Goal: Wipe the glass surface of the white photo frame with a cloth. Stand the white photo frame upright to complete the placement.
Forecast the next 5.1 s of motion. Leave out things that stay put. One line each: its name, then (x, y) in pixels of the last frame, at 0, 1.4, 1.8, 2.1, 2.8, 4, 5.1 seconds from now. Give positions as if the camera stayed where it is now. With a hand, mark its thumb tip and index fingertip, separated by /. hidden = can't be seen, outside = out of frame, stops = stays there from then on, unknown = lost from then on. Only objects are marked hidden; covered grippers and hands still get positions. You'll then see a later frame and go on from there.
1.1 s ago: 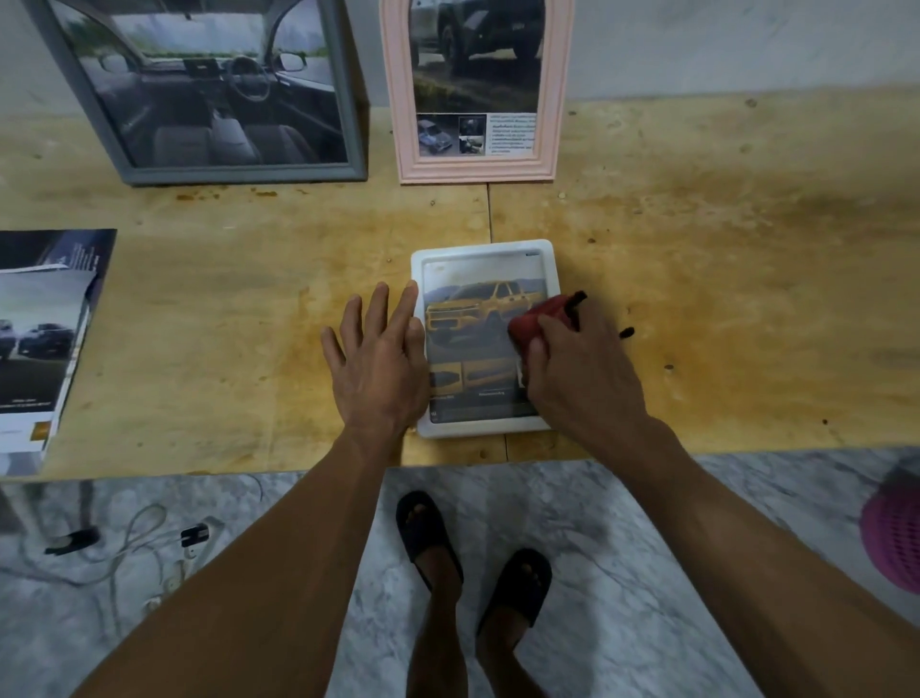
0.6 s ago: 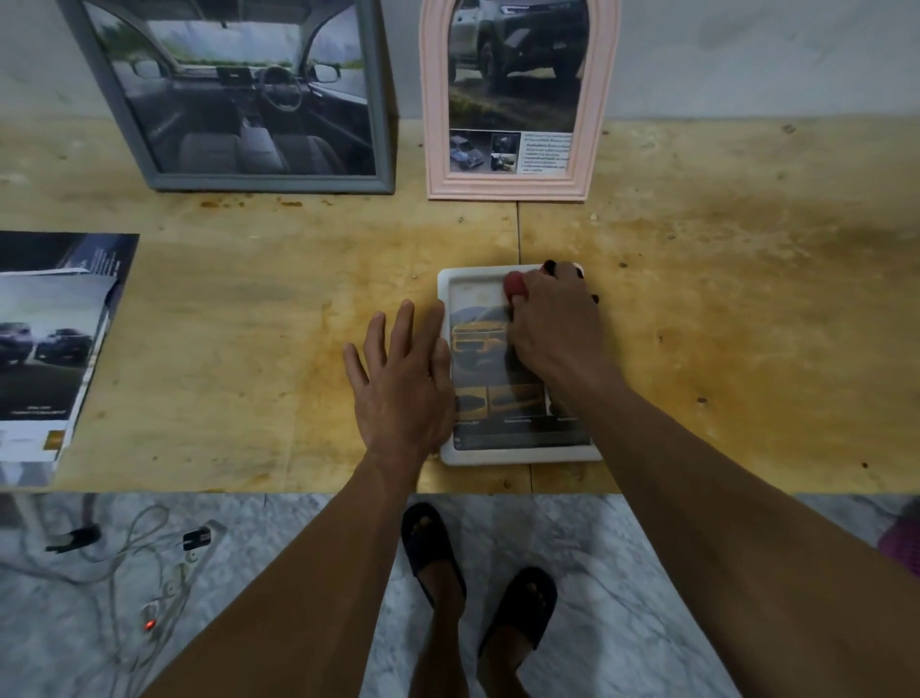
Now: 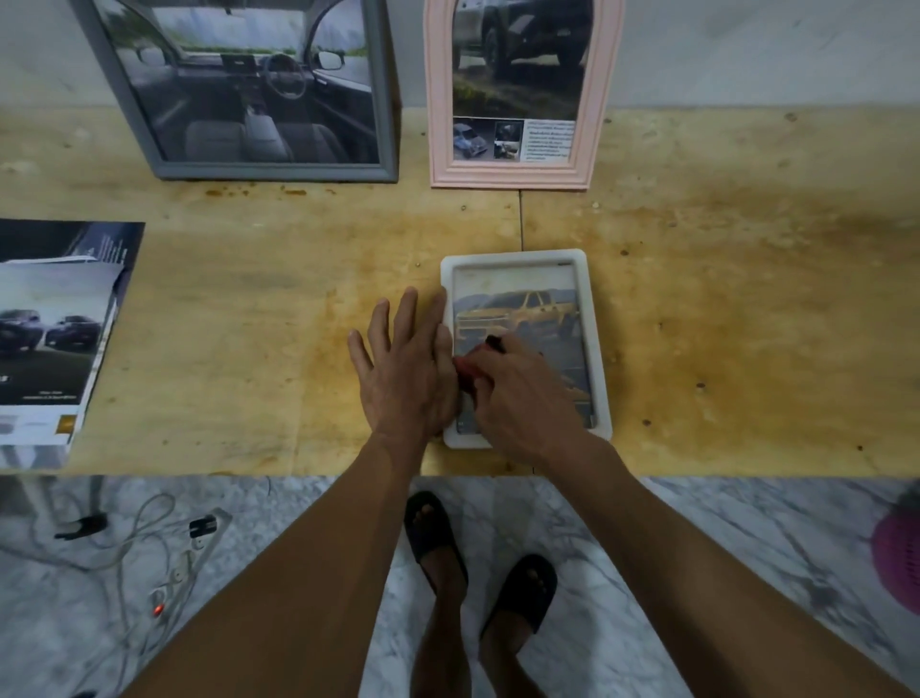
white photo frame: (523, 348) (523, 348) (523, 348) (523, 348) (523, 348) (527, 358) (775, 154)
red cloth with black trim: (477, 367) (522, 313) (539, 396) (567, 406) (676, 381) (663, 400) (663, 400)
left hand: (438, 328)/(433, 293) (442, 327)/(435, 291) (441, 326)/(435, 288) (442, 328)/(435, 289) (444, 326)/(438, 287) (450, 350)/(450, 342) (710, 20)/(678, 125)
right hand: (476, 379)/(460, 374) (540, 351)/(525, 322) (557, 411)/(540, 412) (565, 403)/(577, 409) (655, 402)/(684, 356) (608, 375)/(606, 370) outside

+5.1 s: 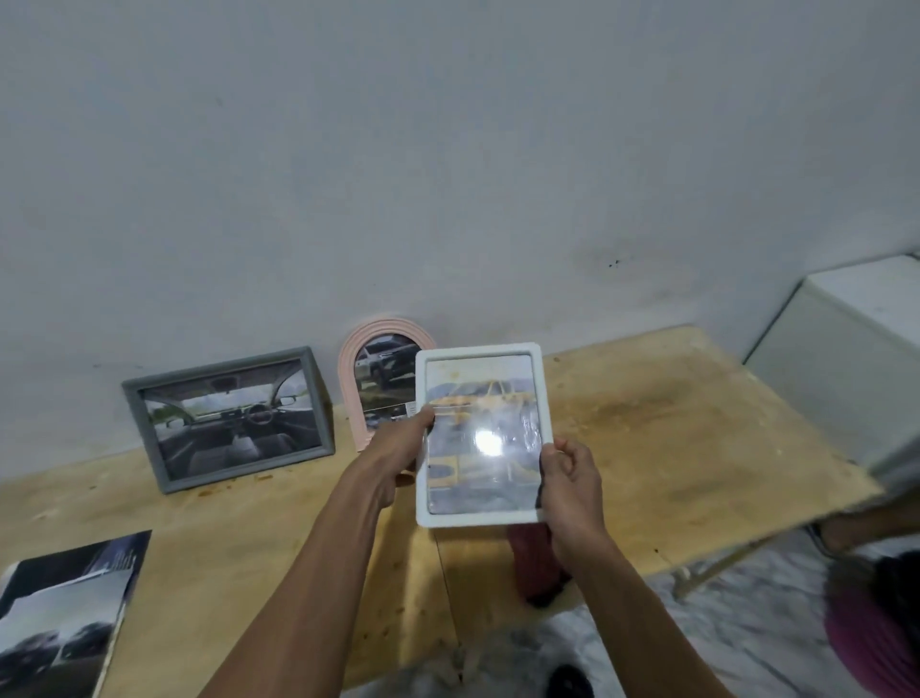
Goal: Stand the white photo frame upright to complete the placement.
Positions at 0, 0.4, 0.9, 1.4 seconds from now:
white photo frame: (483, 435) (516, 388) (537, 356) (519, 355)
left hand: (436, 406)/(444, 433) (470, 346)/(495, 374) (488, 311)/(514, 331) (476, 313)/(497, 340)
right hand: (549, 444)/(548, 437) (576, 396)/(571, 388) (570, 280)/(547, 325) (545, 296)/(536, 325)

